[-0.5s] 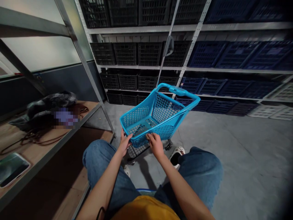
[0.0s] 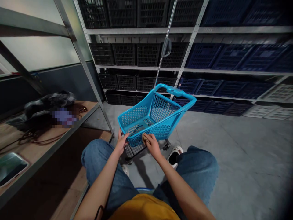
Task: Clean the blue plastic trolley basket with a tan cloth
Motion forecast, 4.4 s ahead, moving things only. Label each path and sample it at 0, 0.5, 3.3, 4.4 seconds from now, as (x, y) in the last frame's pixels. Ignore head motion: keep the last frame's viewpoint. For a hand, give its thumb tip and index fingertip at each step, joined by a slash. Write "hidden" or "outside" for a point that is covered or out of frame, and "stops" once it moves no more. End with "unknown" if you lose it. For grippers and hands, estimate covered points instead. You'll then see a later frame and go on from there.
tan cloth: (145, 138) (143, 140) (153, 135) (161, 128)
left hand: (129, 133)/(121, 127) (129, 133)/(121, 127) (133, 133)/(122, 125) (148, 141)/(142, 139)
right hand: (147, 141)/(143, 135) (145, 142)/(142, 134) (152, 137)/(152, 134) (159, 136)/(155, 130)

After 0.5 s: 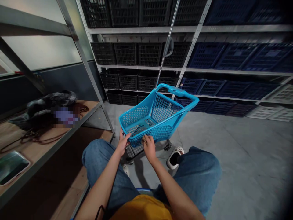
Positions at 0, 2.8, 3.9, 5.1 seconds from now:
blue plastic shopping trolley: (154, 119) (157, 118) (154, 119) (137, 119)
tan cloth: (144, 140) (154, 135) (162, 128) (151, 146)
left hand: (130, 133)/(122, 127) (134, 133)/(123, 125) (149, 142)/(143, 139) (144, 144)/(142, 143)
right hand: (146, 142)/(143, 135) (153, 137)/(153, 134) (161, 137)/(157, 130) (153, 148)/(150, 146)

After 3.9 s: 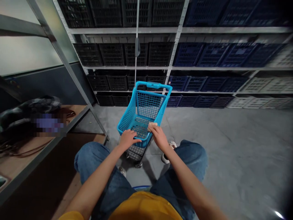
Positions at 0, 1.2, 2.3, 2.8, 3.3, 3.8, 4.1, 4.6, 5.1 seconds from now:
blue plastic shopping trolley: (144, 117) (127, 119) stops
tan cloth: (152, 126) (143, 144) (145, 142) (143, 145) (141, 148) (140, 135) (140, 133) (142, 132) (143, 136)
left hand: (141, 140)/(135, 138) (136, 143)/(134, 142) (136, 142)/(133, 141) (136, 141)/(133, 141) (136, 142)/(133, 141) (134, 142)/(132, 141) stops
right hand: (151, 134)/(147, 128) (144, 145)/(142, 144) (144, 141)/(146, 138) (143, 141)/(144, 140) (142, 142)/(144, 142) (143, 141)/(138, 137) (141, 141)/(135, 137) (142, 140)/(136, 138) (143, 144)/(138, 142)

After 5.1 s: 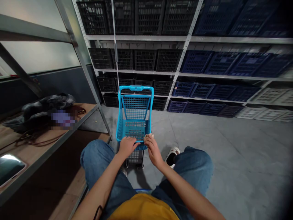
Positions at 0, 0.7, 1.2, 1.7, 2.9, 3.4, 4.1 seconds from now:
tan cloth: (148, 137) (150, 134) (152, 138) (150, 146) hidden (155, 142) (151, 133)
left hand: (140, 143)/(136, 143) (140, 144)/(135, 143) (140, 144)/(136, 144) (140, 144)/(136, 144) (143, 142)/(138, 142) (145, 140)/(141, 141) (140, 141)/(137, 142)
right hand: (149, 145)/(143, 143) (149, 141)/(144, 139) (153, 140)/(154, 135) (151, 145)/(150, 142) unknown

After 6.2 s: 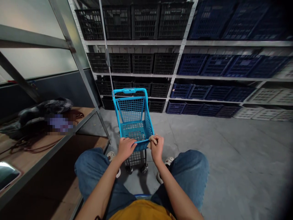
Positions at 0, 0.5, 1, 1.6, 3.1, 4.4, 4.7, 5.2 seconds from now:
tan cloth: (152, 142) (153, 141) (151, 144) (152, 149) (133, 147) (134, 146) (152, 141) (152, 140)
left hand: (137, 144)/(137, 143) (137, 144)/(137, 143) (138, 143)/(138, 143) (142, 148)/(143, 141) (129, 136)/(125, 129) stops
right hand: (152, 142)/(152, 141) (155, 139)/(155, 140) (152, 144)/(153, 142) (155, 148)/(155, 144) (134, 152)/(129, 150) (136, 152)/(132, 150) (152, 148)/(148, 146) (150, 149)/(146, 147)

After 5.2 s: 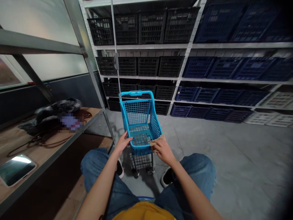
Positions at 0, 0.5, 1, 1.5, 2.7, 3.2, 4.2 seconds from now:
tan cloth: (156, 142) (141, 145) (140, 145) (153, 143) (137, 145) (152, 146) (158, 145)
right hand: (155, 151)/(151, 149) (140, 153)/(137, 152) (133, 154)/(131, 152) (148, 151)/(144, 148) (142, 150)/(137, 145) (152, 149)/(150, 148) (159, 149)/(155, 144)

